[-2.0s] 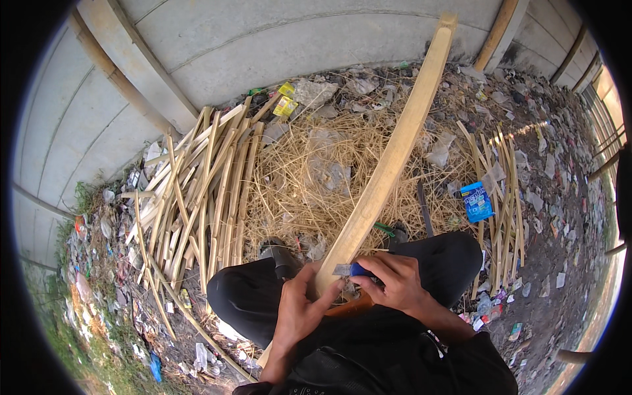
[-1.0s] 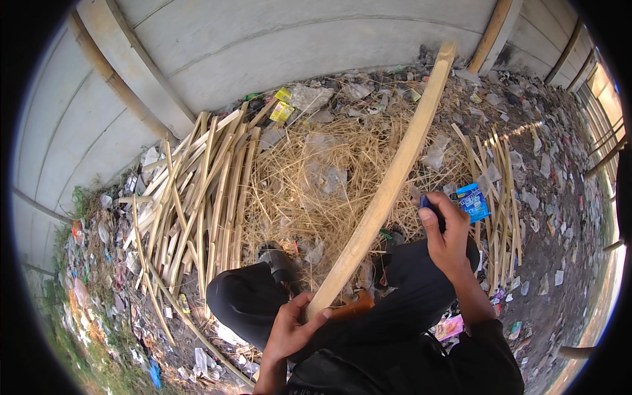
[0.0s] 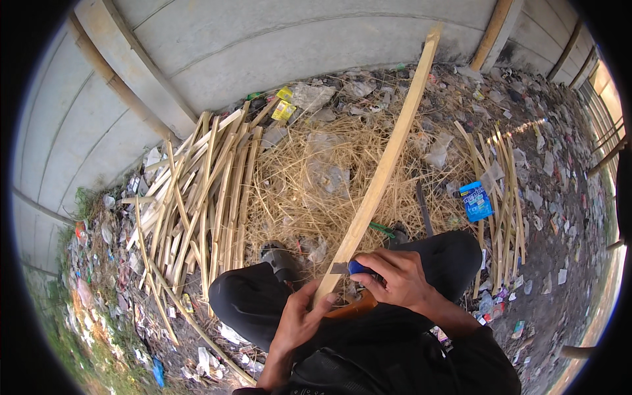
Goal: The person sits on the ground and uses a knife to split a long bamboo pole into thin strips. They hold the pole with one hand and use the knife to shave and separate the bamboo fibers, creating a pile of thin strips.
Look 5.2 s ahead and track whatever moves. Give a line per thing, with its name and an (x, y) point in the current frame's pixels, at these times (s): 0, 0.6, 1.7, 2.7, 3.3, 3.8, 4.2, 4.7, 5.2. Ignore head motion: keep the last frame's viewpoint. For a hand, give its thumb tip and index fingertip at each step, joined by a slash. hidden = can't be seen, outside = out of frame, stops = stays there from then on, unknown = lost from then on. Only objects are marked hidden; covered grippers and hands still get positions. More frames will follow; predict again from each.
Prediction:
long split bamboo slat: (378, 188) (393, 196) (359, 185) (367, 183) (379, 172) (381, 174) (385, 173) stops
blue utility knife: (358, 268) (413, 207) (447, 142) (434, 139) (364, 260) (355, 264) (356, 263) (358, 260) (359, 257)
left hand: (333, 296)/(333, 286) (330, 312)/(333, 307) (291, 312)/(320, 324) (323, 308)/(322, 295) (340, 282)/(353, 278) (341, 281)/(354, 289) (342, 286)/(353, 294) (341, 290)/(351, 298) (339, 293)/(349, 299)
right hand: (354, 277)/(358, 260) (405, 215)/(412, 200) (437, 119)/(423, 122) (416, 117)/(411, 119) (358, 272)/(364, 251) (353, 274)/(362, 258) (355, 271)/(364, 257) (357, 268)/(365, 253) (359, 265)/(366, 250)

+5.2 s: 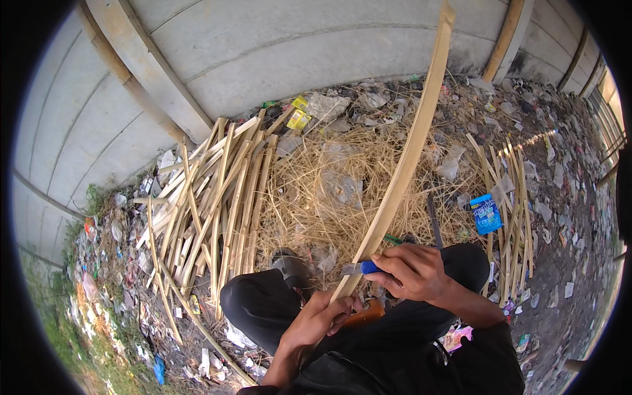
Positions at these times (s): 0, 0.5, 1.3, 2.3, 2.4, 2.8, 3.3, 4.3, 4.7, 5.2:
long split bamboo slat: (399, 185) (400, 190) (367, 196) (393, 183) (393, 185) (400, 186) (405, 197) (394, 186) (395, 187) (400, 195)
blue utility knife: (370, 267) (405, 212) (447, 158) (371, 264) (374, 261) (391, 247) (446, 178) (365, 270) (371, 261) (396, 233)
left hand: (349, 301)/(358, 307) (344, 310)/(353, 317) (326, 305)/(337, 309) (355, 285)/(349, 280) (353, 286)/(347, 283) (350, 289)/(344, 291) (337, 313)/(331, 316) (333, 289)/(352, 305) (338, 291)/(349, 308) (338, 303)/(346, 319)
right hand: (369, 274)/(377, 260) (401, 219)/(414, 207) (443, 159)/(447, 155) (367, 274)/(376, 259) (369, 271)/(379, 255) (384, 254)/(396, 241) (437, 182)/(447, 176) (361, 279)/(369, 265) (366, 268)/(375, 254) (389, 242)/(400, 228)

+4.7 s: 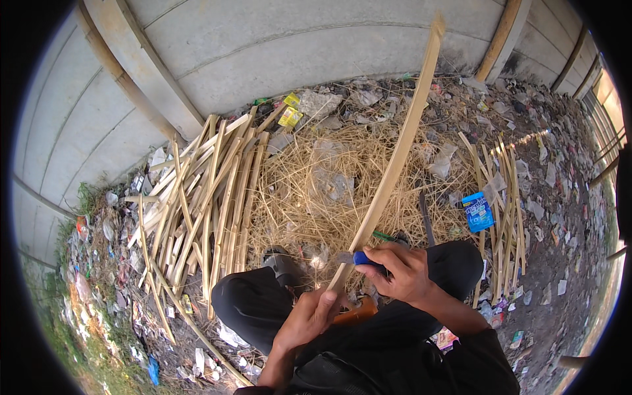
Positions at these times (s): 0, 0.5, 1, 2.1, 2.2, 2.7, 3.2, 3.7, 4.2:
long split bamboo slat: (388, 184) (393, 192) (390, 194) (394, 208) (384, 207) (371, 204) (372, 211) (363, 206) (364, 211)
blue utility knife: (364, 259) (389, 230) (400, 207) (466, 102) (473, 108) (424, 145) (418, 152) (452, 143) (441, 135)
left hand: (331, 289)/(342, 306) (332, 301)/(339, 317) (326, 308)/(338, 323) (315, 327)/(323, 342) (312, 322)/(324, 338) (305, 315)/(323, 333) (334, 280)/(332, 257) (360, 225)/(366, 231) (358, 233)/(366, 237)
right hand: (359, 265)/(368, 251) (382, 240)/(393, 225) (395, 217)/(405, 202) (463, 101)/(467, 103) (466, 104)/(465, 107) (411, 121)/(408, 133) (395, 137)/(402, 145) (446, 121)/(453, 113) (426, 133)/(426, 118)

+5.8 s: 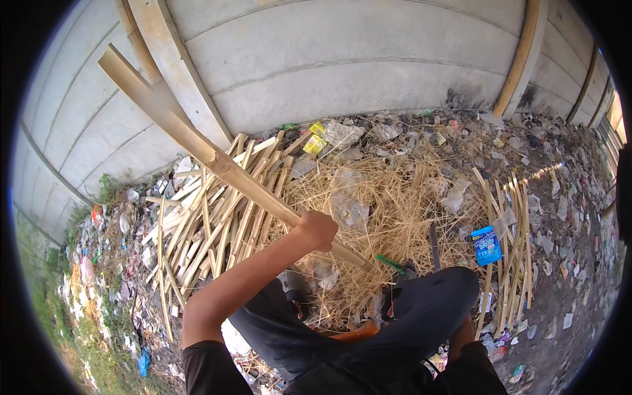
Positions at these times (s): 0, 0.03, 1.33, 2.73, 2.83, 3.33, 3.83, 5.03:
long split bamboo slat: (259, 195) (261, 195) (256, 207) (268, 149) (256, 148) (272, 151) (263, 159) (264, 165)
left hand: (319, 245)/(316, 237) (322, 247)/(319, 239) (273, 163)/(269, 143) (288, 146)/(296, 142) (285, 145)/(293, 142) (303, 155)/(311, 153) (289, 159)/(298, 157) (294, 158)/(305, 173)
right hand: (452, 278)/(458, 275) (450, 277)/(455, 274) (340, 234)/(344, 225) (474, 214)/(473, 207) (471, 227)/(471, 224) (444, 299)/(448, 304) (441, 300)/(444, 304) (462, 292)/(464, 295)

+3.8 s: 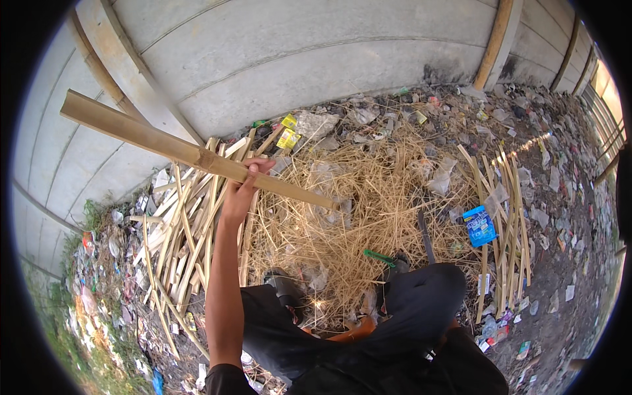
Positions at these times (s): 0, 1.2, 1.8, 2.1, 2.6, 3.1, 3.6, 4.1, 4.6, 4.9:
long split bamboo slat: (227, 169) (229, 176) (230, 175) (232, 178) (222, 186) (214, 190) (219, 191) (219, 194) (226, 181) (223, 172)
machete with long dark blade: (428, 241) (440, 244) (505, 169) (390, 204) (341, 224) (342, 229) (353, 204) (368, 192) (339, 225) (339, 221)
left hand: (254, 165)/(265, 161) (259, 164)/(273, 179) (263, 160)/(274, 187) (270, 163)/(278, 187) (266, 181)/(261, 198) (257, 186)/(252, 200) (263, 189)/(257, 203) (263, 191)/(257, 204) (266, 172)/(265, 182) (247, 153)/(253, 176)
right hand: (438, 286)/(442, 290) (459, 279)/(461, 282) (490, 225)/(482, 212) (379, 232)/(380, 240) (337, 246)/(342, 252) (339, 249)/(343, 255) (341, 241)/(345, 245) (342, 228)/(347, 235) (336, 252)/(342, 255) (337, 250)/(343, 254)

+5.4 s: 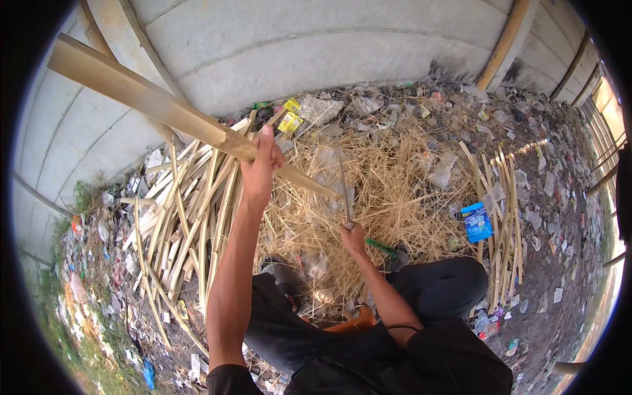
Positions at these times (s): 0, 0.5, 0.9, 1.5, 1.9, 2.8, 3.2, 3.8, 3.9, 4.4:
long split bamboo slat: (237, 145) (241, 149) (240, 149) (222, 162) (212, 167) stops
machete with long dark blade: (347, 199) (342, 210) (344, 214) (348, 202) (369, 178) (351, 213) (344, 215) (344, 222) (350, 223) (346, 216)
left hand: (264, 125)/(266, 156) (271, 130)/(275, 159) (266, 129)/(269, 159) (257, 144)/(249, 168) (247, 150)/(239, 171) (250, 151)/(241, 170) stops
right hand: (341, 227)/(346, 232) (338, 237)/(346, 241) (337, 239)/(343, 242) (338, 234)/(344, 239) (344, 216)/(352, 224) (340, 237)/(346, 242) (337, 243)/(345, 247) stops

